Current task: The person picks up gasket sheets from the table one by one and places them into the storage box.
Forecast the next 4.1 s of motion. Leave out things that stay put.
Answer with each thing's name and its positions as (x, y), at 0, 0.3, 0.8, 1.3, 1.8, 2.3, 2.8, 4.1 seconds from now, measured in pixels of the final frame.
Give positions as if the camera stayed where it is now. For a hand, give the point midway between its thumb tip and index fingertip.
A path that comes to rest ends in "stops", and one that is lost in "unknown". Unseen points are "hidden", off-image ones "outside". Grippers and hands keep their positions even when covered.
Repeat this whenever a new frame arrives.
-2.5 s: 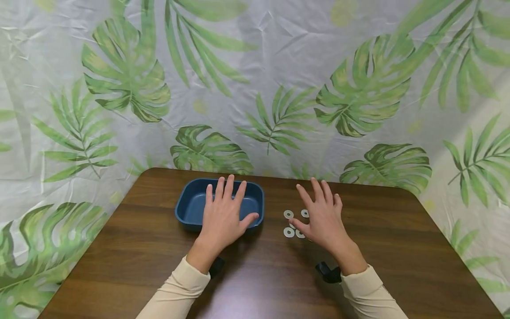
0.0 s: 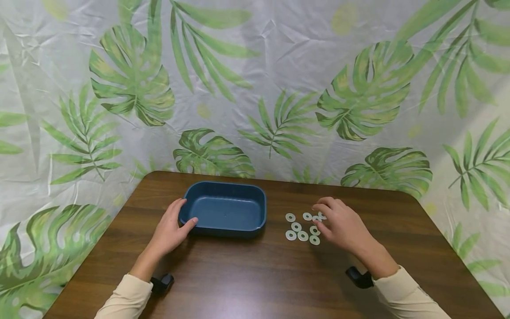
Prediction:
right hand: (316, 215) (320, 220) (327, 217) stops

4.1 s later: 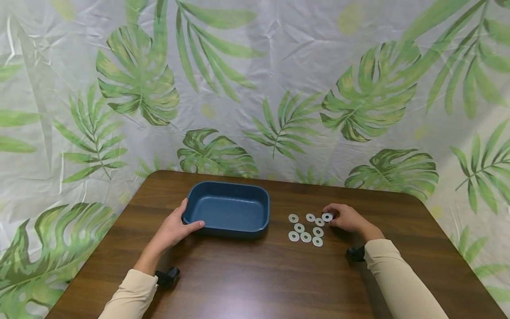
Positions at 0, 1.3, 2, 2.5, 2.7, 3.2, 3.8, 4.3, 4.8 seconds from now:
silver metal washer: (327, 217) (289, 181) (271, 178) (244, 185) (236, 188) (234, 189) (233, 216) stops
right hand: (329, 218) (290, 182) (272, 178) (247, 186) (238, 190) (236, 191) (239, 189) (263, 189) (283, 203)

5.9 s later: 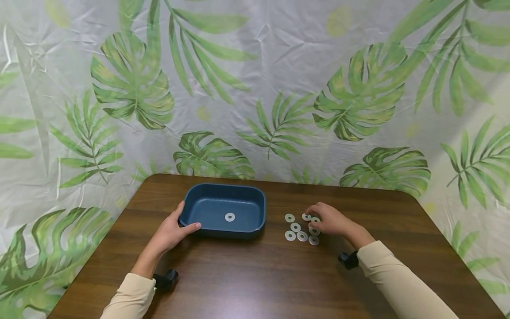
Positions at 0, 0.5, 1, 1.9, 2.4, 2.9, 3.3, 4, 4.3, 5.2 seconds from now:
silver metal washer: (316, 221) (316, 221) (316, 221) (316, 220) (317, 219) (317, 218) (317, 219) (317, 219) (317, 219) (315, 207)
right hand: (310, 219) (311, 221) (317, 220) (319, 218) (319, 219) (318, 218) (318, 219) (319, 219) (318, 219) (316, 208)

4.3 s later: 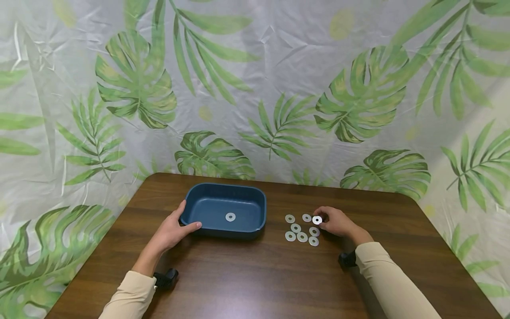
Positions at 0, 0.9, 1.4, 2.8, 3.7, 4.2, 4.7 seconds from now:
silver metal washer: (317, 220) (315, 208) (308, 196) (272, 178) (242, 186) (240, 185) (244, 223)
right hand: (319, 220) (317, 209) (310, 198) (275, 180) (246, 187) (243, 186) (251, 185)

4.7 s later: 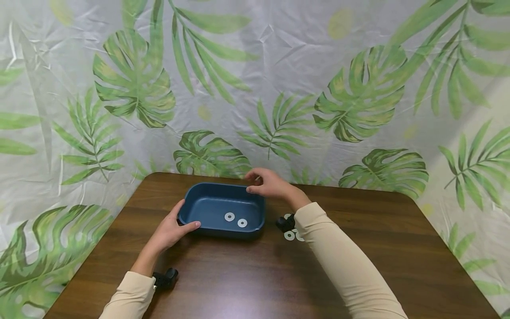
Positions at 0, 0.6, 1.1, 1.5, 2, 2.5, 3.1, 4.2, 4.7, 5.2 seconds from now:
right hand: (250, 184) (275, 193) (291, 205) (297, 215) (299, 215) (302, 214) (307, 214) stops

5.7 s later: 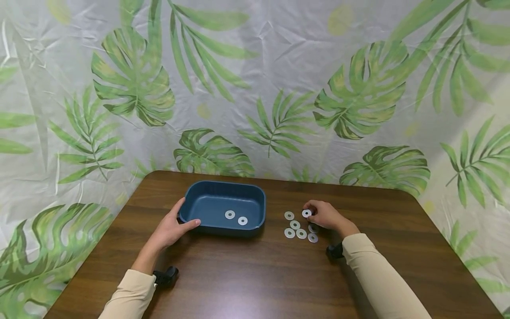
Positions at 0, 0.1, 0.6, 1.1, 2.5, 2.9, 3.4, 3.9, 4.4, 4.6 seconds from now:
silver metal washer: (306, 214) (307, 213) (307, 213) (297, 202) (262, 179) (245, 178) (241, 180) (239, 186) (241, 224) (241, 224)
right hand: (308, 213) (309, 213) (308, 213) (299, 202) (266, 181) (249, 179) (243, 181) (242, 179) (254, 184) (262, 188)

